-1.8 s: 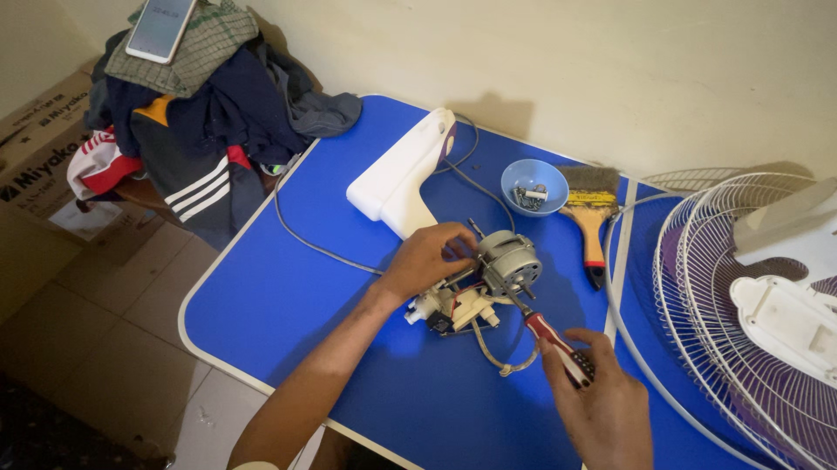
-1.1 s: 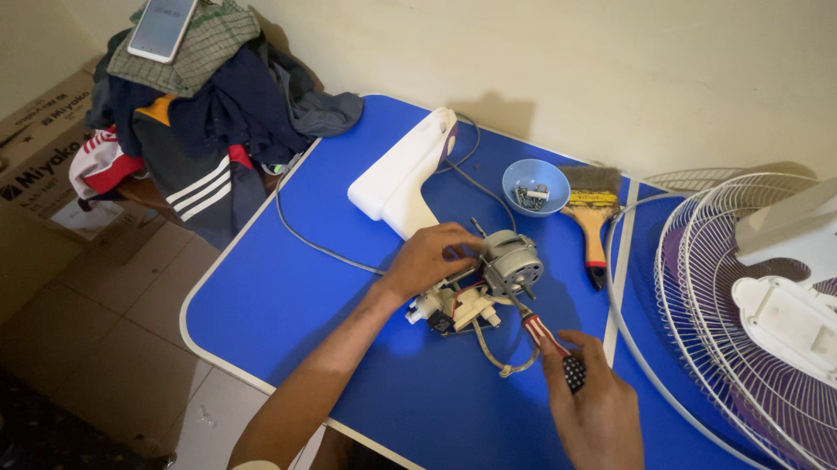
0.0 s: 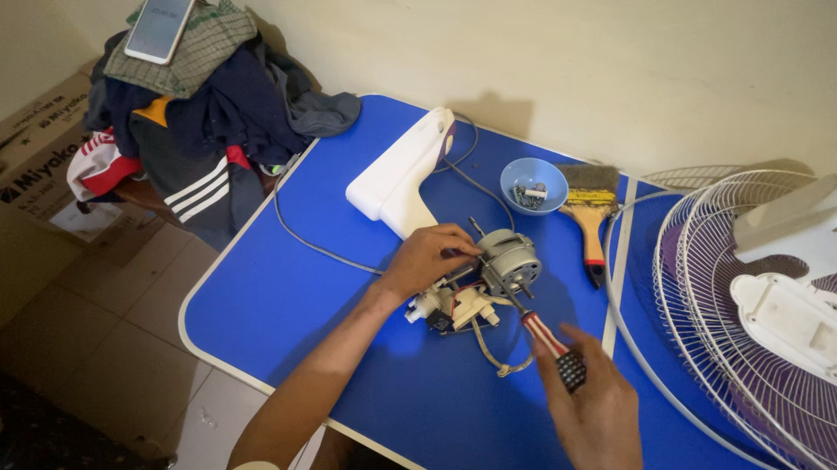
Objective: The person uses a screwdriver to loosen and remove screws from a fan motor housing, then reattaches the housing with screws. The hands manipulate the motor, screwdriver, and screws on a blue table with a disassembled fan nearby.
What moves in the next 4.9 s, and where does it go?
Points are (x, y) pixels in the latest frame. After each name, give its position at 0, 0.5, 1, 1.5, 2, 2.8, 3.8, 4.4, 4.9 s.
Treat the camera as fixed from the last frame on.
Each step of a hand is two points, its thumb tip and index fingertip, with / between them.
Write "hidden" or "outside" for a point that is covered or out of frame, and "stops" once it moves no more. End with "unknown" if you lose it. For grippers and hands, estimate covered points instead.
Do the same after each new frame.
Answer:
right hand: (537, 351)/(565, 334) (537, 350)/(564, 333) (544, 343)/(563, 335) (542, 346)/(564, 334) (539, 339)/(559, 346) (543, 341)/(560, 329) (545, 333)/(553, 327) (543, 343)/(556, 320) (542, 335)/(551, 328)

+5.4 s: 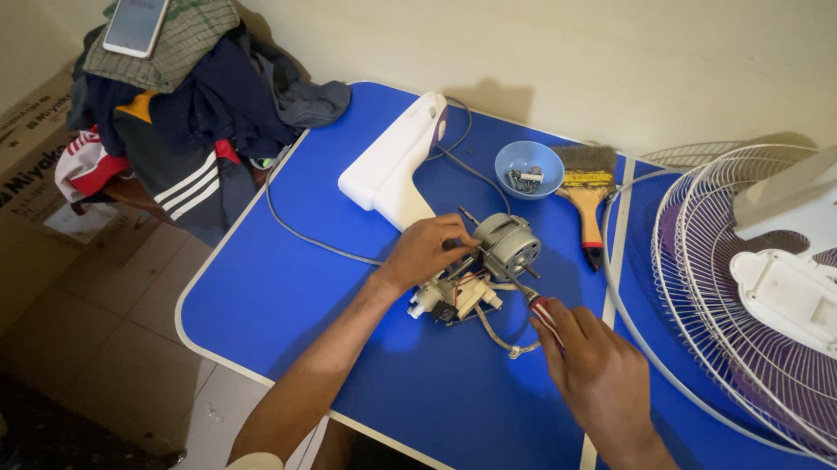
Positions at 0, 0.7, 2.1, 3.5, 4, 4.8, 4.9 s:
screwdriver with stars-and-stripes handle: (543, 312) (548, 313) (587, 284) (591, 329) stops
silver metal fan motor: (507, 244) (508, 243) (507, 246) (529, 246) (575, 267) (610, 291) (614, 289)
cream plastic oscillation gearbox: (473, 292) (473, 292) (473, 292) (473, 292) (489, 272) (507, 249) (505, 247)
left hand: (473, 250)/(471, 244) (471, 250)/(473, 242) (489, 268)/(477, 223) (502, 270)/(507, 223) (512, 235)/(520, 247) (508, 271)/(522, 244) (508, 268)/(521, 239)
right hand: (536, 325)/(552, 306) (539, 321)/(553, 308) (574, 309)/(590, 276) (519, 286)/(538, 207) (549, 299)/(594, 239) (574, 321)/(639, 267) (578, 319)/(647, 268)

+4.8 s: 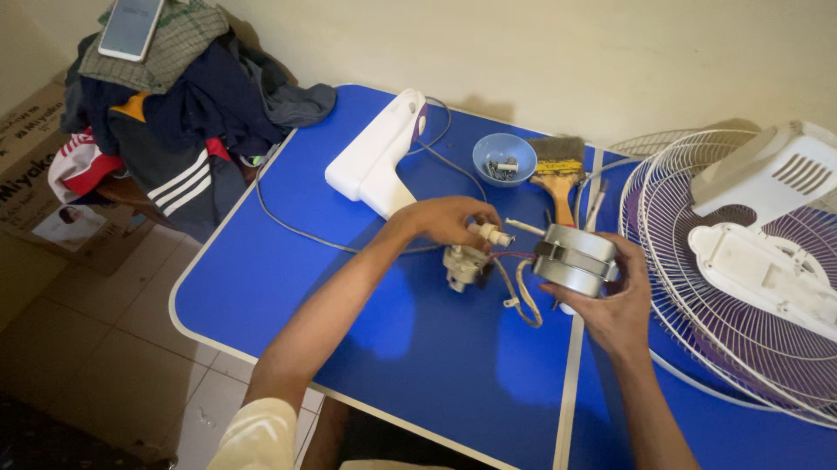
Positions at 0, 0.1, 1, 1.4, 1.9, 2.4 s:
silver metal fan motor: (574, 260) (578, 258) (560, 248) (554, 243) (543, 239) (528, 237)
cream plastic oscillation gearbox: (484, 234) (482, 231) (466, 217) (464, 221) (460, 224) (463, 230)
left hand: (485, 251)/(498, 229) (484, 248)/(496, 223) (474, 227)/(488, 196) (474, 218)/(482, 197) (473, 215)/(476, 203) (475, 218)/(477, 208)
right hand: (544, 288)/(598, 237) (547, 287)/(605, 237) (532, 281)/(583, 225) (529, 276)/(570, 214) (517, 272)/(555, 209) (507, 272)/(541, 208)

